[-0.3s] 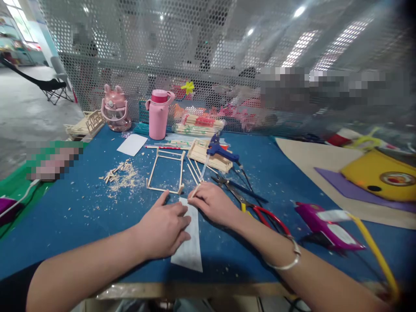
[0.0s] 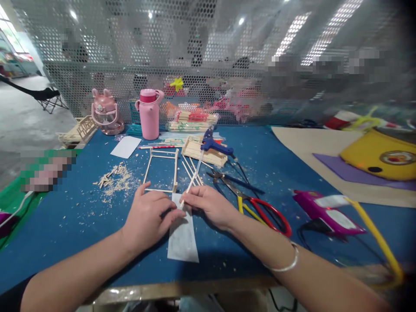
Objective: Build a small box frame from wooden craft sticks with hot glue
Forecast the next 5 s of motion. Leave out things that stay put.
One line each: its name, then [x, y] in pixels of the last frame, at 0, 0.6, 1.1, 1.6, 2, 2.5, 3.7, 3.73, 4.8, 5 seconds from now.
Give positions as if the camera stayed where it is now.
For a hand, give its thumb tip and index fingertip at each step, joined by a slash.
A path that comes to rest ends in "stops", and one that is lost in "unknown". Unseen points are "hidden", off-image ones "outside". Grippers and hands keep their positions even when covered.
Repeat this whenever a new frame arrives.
thin wooden stick: [189, 187] [195, 187] [184, 214] [185, 224] [184, 213] [192, 193] [195, 199] [195, 199] [184, 222] [188, 220]
white sandpaper strip: [183, 231] [184, 230] [184, 230] [180, 220] [182, 220] [184, 222] [184, 223] [184, 223] [180, 221] [179, 221]
left hand: [182, 211]/[177, 212] [176, 208]/[178, 209] [184, 231]/[174, 215] [184, 240]/[176, 206] [182, 247]/[175, 206] [188, 229]/[179, 212] [176, 203]/[180, 202] [177, 203]/[181, 203] [180, 240]/[181, 191] [181, 241]/[182, 191]
right hand: [179, 194]/[185, 207] [185, 194]/[183, 200] [181, 216]/[184, 220] [182, 229]/[186, 233] [182, 225]/[187, 229] [184, 202]/[187, 212] [189, 205]/[188, 198] [188, 206]/[187, 200] [181, 225]/[187, 231] [181, 225]/[185, 229]

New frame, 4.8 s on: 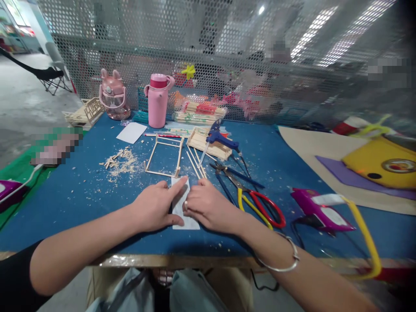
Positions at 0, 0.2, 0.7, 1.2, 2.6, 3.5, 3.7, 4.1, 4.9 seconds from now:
thin wooden stick: [186, 205] [190, 205] [178, 218] [188, 167] [171, 175] [179, 165] [177, 164] [176, 170] [196, 160]
wooden stick frame: [165, 156] [165, 156] [165, 156] [165, 156] [170, 158] [174, 162] [172, 164] [172, 166] [183, 160]
left hand: [181, 221]/[185, 177] [182, 222]/[186, 177] [182, 220]/[185, 177] [149, 169]/[146, 155] [157, 175]/[157, 178] [161, 167]/[158, 172] [160, 164]/[157, 169] [159, 165]/[157, 169] [196, 144]/[191, 124]
right hand: [184, 208]/[188, 214] [183, 208]/[187, 212] [180, 209]/[181, 212] [192, 177]/[184, 176] [194, 182]/[188, 166] [196, 174]/[199, 166] [194, 176]/[199, 169] [191, 184]/[196, 173] [186, 177]/[188, 182]

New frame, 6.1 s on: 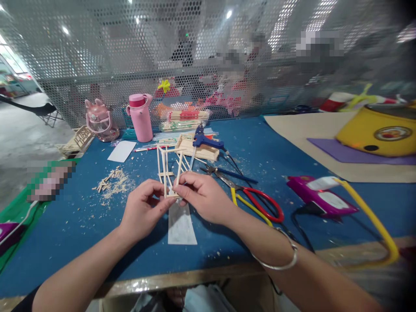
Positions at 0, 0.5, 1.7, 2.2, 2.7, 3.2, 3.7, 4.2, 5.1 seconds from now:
thin wooden stick: [179, 170] [175, 168] [165, 176] [164, 182] [168, 189] [164, 174] [172, 182] [168, 186] [166, 196]
wooden stick frame: [166, 172] [167, 171] [159, 174] [156, 172] [165, 172] [164, 173] [163, 176] [155, 179] [152, 177]
left hand: [173, 197]/[170, 196] [174, 197]/[170, 197] [149, 161]/[160, 167] [144, 178]/[153, 177] [156, 187]/[161, 185] [151, 178]/[152, 184] [155, 187]/[155, 194] [151, 192]/[151, 201] [154, 196]/[156, 197]
right hand: [174, 186]/[177, 196] [174, 186]/[180, 197] [168, 192]/[173, 202] [171, 186]/[173, 193] [179, 192]/[181, 196] [183, 174]/[183, 161] [182, 179]/[184, 167] [180, 183]/[179, 172] [174, 196]/[174, 198]

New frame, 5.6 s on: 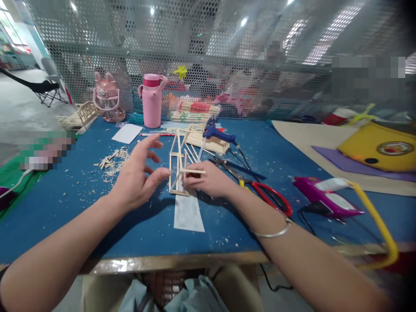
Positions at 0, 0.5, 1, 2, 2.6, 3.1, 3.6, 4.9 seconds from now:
thin wooden stick: [177, 179] [189, 165] [191, 175] [165, 168] [161, 168] [160, 166] [163, 149] [171, 170]
wooden stick frame: [181, 162] [184, 157] [180, 158] [182, 157] [180, 158] [179, 155] [165, 147] [179, 156]
left hand: [171, 168]/[163, 139] [171, 177]/[172, 182] [167, 174]/[167, 177] [163, 172]/[167, 167] [158, 159]/[165, 158] [154, 160]/[162, 161] [151, 147]/[148, 147] [167, 169]/[167, 165]
right hand: [186, 183]/[187, 186] [184, 173]/[186, 179] [194, 190]/[197, 196] [164, 175]/[164, 180] [162, 177]/[161, 181] [162, 176]/[161, 181] [176, 175]/[177, 149] [179, 175]/[175, 181]

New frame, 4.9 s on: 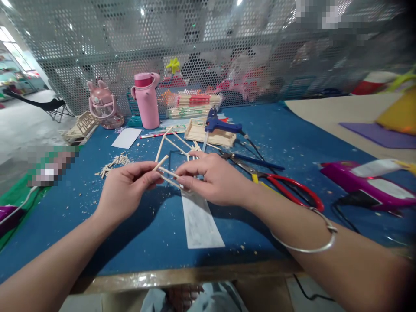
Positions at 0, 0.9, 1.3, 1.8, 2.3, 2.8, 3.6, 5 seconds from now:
thin wooden stick: [169, 172] [174, 174] [169, 180] [168, 180] [166, 180] [166, 180] [166, 180] hidden
left hand: [164, 172]/[164, 168] [168, 189]/[170, 179] [167, 191]/[170, 186] [156, 179]/[156, 149] [162, 171]/[168, 171] [160, 171]/[170, 169] [159, 171]/[170, 166] [158, 175]/[167, 174]
right hand: [178, 178]/[175, 185] [172, 177]/[175, 184] [169, 182]/[173, 187] [168, 185]/[170, 189] [167, 185]/[166, 189] stops

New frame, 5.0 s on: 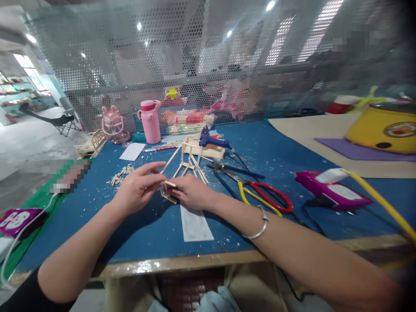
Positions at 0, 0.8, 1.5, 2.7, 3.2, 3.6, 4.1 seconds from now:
thin wooden stick: hidden hidden [158, 187] hidden hidden hidden [174, 191]
wooden stick frame: [180, 168] [180, 170] [170, 168] [172, 166] [171, 168] [170, 167] [169, 158]
left hand: [161, 181]/[168, 181] [164, 180]/[168, 183] [152, 180]/[155, 181] [169, 173]/[170, 177] [167, 177]/[160, 152] [164, 175]/[164, 175] [175, 194]/[178, 202]
right hand: [168, 190]/[166, 195] [168, 191]/[168, 197] [168, 206]/[174, 200] [169, 193]/[169, 188] [168, 186]/[165, 191] [170, 184]/[171, 191] [211, 136]/[204, 137]

